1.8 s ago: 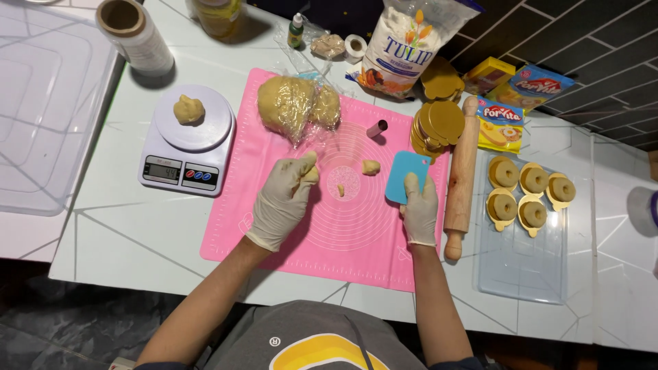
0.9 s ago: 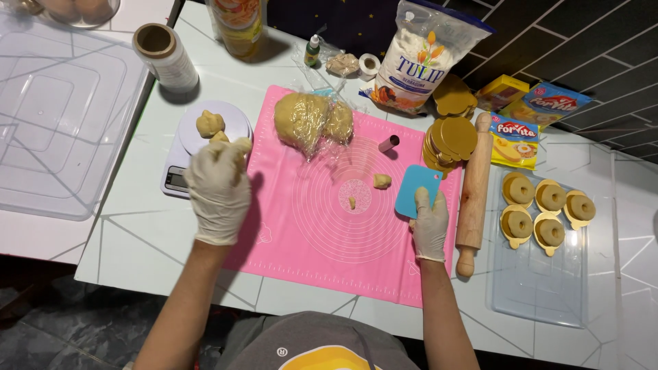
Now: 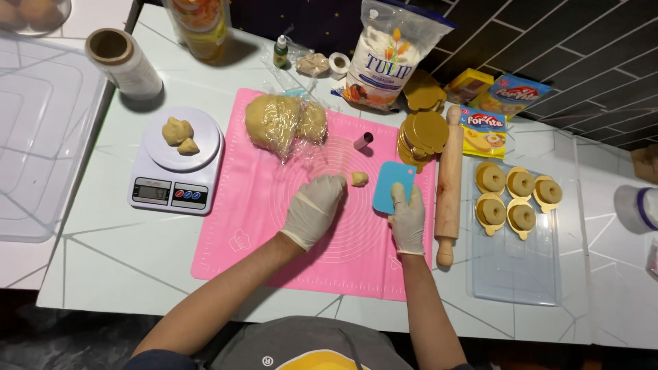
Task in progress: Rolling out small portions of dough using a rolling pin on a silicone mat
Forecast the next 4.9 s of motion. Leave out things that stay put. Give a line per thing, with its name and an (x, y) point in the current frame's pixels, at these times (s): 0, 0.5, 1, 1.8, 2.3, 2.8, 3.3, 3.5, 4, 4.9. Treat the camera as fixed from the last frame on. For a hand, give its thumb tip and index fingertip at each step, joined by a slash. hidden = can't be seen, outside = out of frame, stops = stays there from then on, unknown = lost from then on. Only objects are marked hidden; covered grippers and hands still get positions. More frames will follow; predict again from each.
small dough wedge: (188, 147) (188, 147) (188, 147) (188, 147) (188, 147) (188, 147) (188, 147) (188, 147) (187, 149) (333, 209)
small dough lump: (359, 179) (365, 178) (342, 184) (318, 166) (303, 154) stops
left hand: (340, 194)/(337, 194) (369, 187)/(363, 170) (351, 191)/(347, 186) (308, 155)/(312, 153) (314, 151)/(287, 122) (313, 185)/(305, 167) (135, 150)/(125, 141) (170, 155)/(163, 157) (209, 143)/(176, 163) (346, 210)/(333, 181)
right hand: (396, 187)/(397, 185) (394, 185)/(396, 185) (397, 186)/(399, 185) (396, 188)/(398, 187) (396, 188)/(397, 188) (397, 189)/(400, 187) (389, 191)/(409, 175) (391, 191)/(409, 173) (383, 192)/(406, 174) (385, 194)/(407, 173)

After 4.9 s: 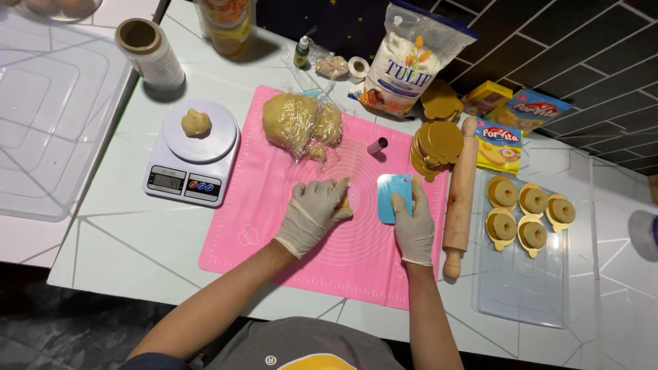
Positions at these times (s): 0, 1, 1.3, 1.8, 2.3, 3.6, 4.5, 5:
small dough wedge: (343, 209) hidden hidden (338, 194) (205, 144) (206, 145) (212, 143) (353, 202)
left hand: (356, 211)/(346, 181) (360, 221)/(352, 189) (358, 216)/(352, 185) (344, 197)/(338, 190) (213, 137)/(196, 133) (318, 187)/(317, 178) (212, 141)/(215, 128) (356, 209)/(355, 195)
right hand: (397, 197)/(420, 178) (396, 196)/(419, 179) (397, 196)/(420, 178) (396, 197)/(419, 178) (396, 198)/(419, 179) (395, 199)/(420, 179) (396, 198)/(418, 179) (386, 196)/(398, 189)

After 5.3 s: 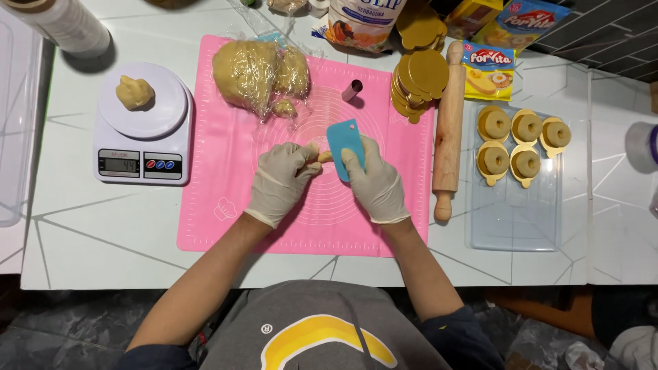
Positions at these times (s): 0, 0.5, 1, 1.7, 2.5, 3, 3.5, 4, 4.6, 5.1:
blue plastic dough scraper: (347, 149) (333, 140) (337, 150) (380, 137) (379, 139) (379, 138) (378, 137) (377, 139) (377, 140) (388, 135)
small dough wedge: (322, 156) (324, 158) (321, 153) (162, 97) (165, 99) (165, 99) (165, 99) (165, 99) (165, 99) hidden
left hand: (323, 168)/(317, 154) (330, 163)/(321, 156) (324, 163)/(317, 152) (158, 98)/(148, 102) (334, 157)/(336, 145) (329, 136)/(330, 133) (296, 105)/(301, 107) (315, 112)/(321, 91) (267, 107)/(257, 95) (158, 87)/(137, 99)
right hand: (347, 154)/(357, 141) (335, 149)/(340, 137) (330, 157)/(344, 151) (379, 136)/(389, 126) (374, 137)/(388, 123) (373, 134)/(388, 120) (374, 136)/(388, 122) (372, 138)/(388, 124) (370, 139)/(393, 118) (384, 140)/(414, 111)

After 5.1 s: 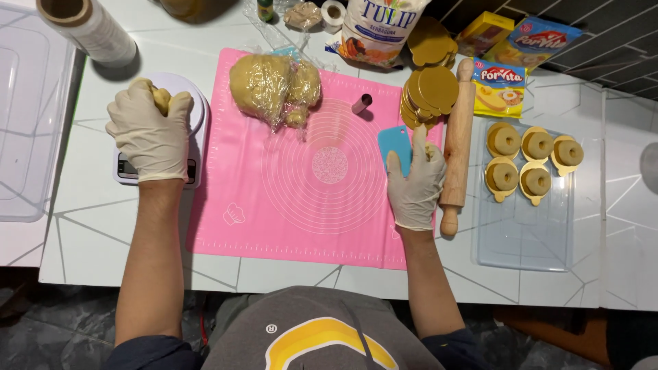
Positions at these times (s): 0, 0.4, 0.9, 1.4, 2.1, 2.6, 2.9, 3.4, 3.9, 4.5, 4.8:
blue plastic dough scraper: (396, 150) (399, 152) (399, 152) (399, 152) (400, 149) (399, 133) stops
wooden rolling pin: (458, 146) (458, 146) (458, 146) (458, 146) (458, 146) (458, 146) (458, 146) (467, 141) (451, 151) (369, 156) (337, 174)
round dough portion: (156, 99) (331, 157) (324, 167) (331, 168) (340, 166) (339, 166) (340, 165) (340, 165) (344, 179) (341, 184) (341, 184)
left hand: (178, 97)/(158, 108) (337, 148)/(339, 129) (324, 180)/(318, 141) (327, 183)/(328, 146) (340, 177)/(348, 147) (340, 155)/(340, 142) (308, 129)/(300, 131) (307, 150)/(311, 141) (353, 180)/(345, 156) (303, 156)/(312, 142) (322, 163)/(330, 134)
right hand: (392, 155)/(422, 128) (366, 164)/(374, 145) (332, 179)/(336, 154) (336, 185)/(340, 149) (381, 156)/(412, 139) (392, 142)/(420, 125) (418, 130)/(455, 110) (440, 152)/(463, 159) (436, 199)/(431, 180) (388, 186)/(403, 172) (358, 174)/(362, 164)

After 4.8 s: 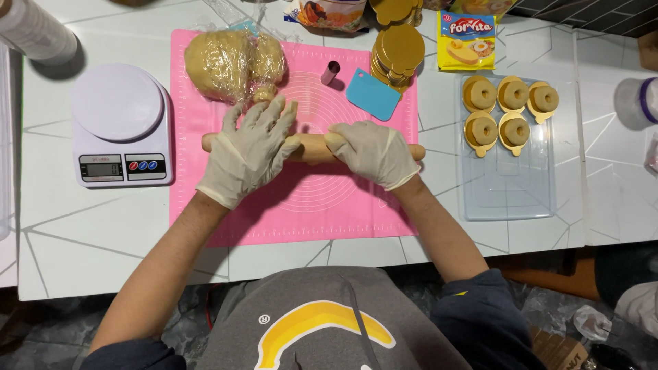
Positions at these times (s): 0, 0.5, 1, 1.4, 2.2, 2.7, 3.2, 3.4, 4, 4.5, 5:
wooden rolling pin: (313, 148) (310, 165) (307, 141) (307, 147) (305, 159) (305, 137) (306, 149) (305, 139) (304, 137) (302, 127) (303, 148)
round dough portion: (313, 154) (313, 154) (313, 154) (313, 154) (316, 140) (315, 154) (315, 154) (315, 154) (315, 154) (312, 143) (309, 144)
left hand: (294, 138)/(297, 105) (286, 173)/(289, 140) (292, 130)/(286, 97) (290, 142)/(282, 122) (314, 137)/(305, 130) (307, 133)/(301, 105) (305, 153)/(301, 111) (309, 133)/(303, 91) (318, 169)/(322, 119) (319, 174)/(310, 157) (295, 151)/(279, 106)
right hand: (332, 144)/(335, 133) (323, 167)/(326, 142) (330, 129)/(335, 120) (326, 139)/(334, 127) (321, 170)/(329, 147) (322, 120)/(330, 116) (320, 151)/(326, 141) (323, 126)/(329, 124) (324, 121)/(325, 118) (317, 107)/(323, 103) (317, 148)/(318, 115)

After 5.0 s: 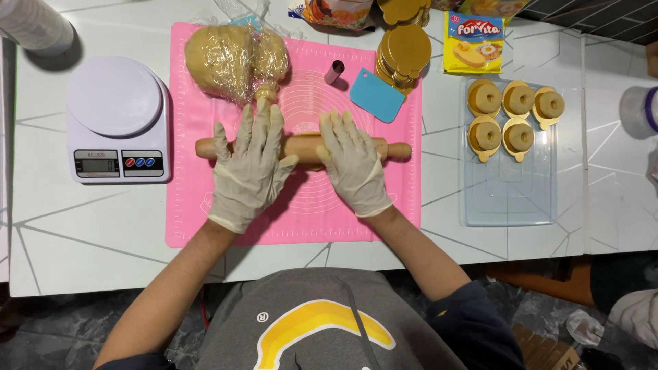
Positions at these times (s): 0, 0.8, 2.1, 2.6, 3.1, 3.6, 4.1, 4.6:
wooden rolling pin: (303, 150) (304, 130) (307, 140) (307, 139) (309, 146) (306, 176) (311, 154) (310, 125)
round dough portion: (311, 165) (311, 165) (317, 130) (321, 134) (317, 128) (314, 139) stops
left hand: (296, 154)/(280, 108) (328, 165)/(313, 116) (319, 146)/(316, 116) (327, 130)/(320, 129) (321, 117)/(318, 115) (291, 186)/(268, 137) (292, 170)/(275, 126) (288, 109)/(284, 66)
right hand: (319, 151)/(321, 117) (311, 126)/(312, 102) (311, 150)/(317, 119) (314, 152)/(334, 116) (314, 162)/(320, 133) (324, 192)/(336, 157) (335, 166)/(339, 131) (335, 95)/(338, 88)

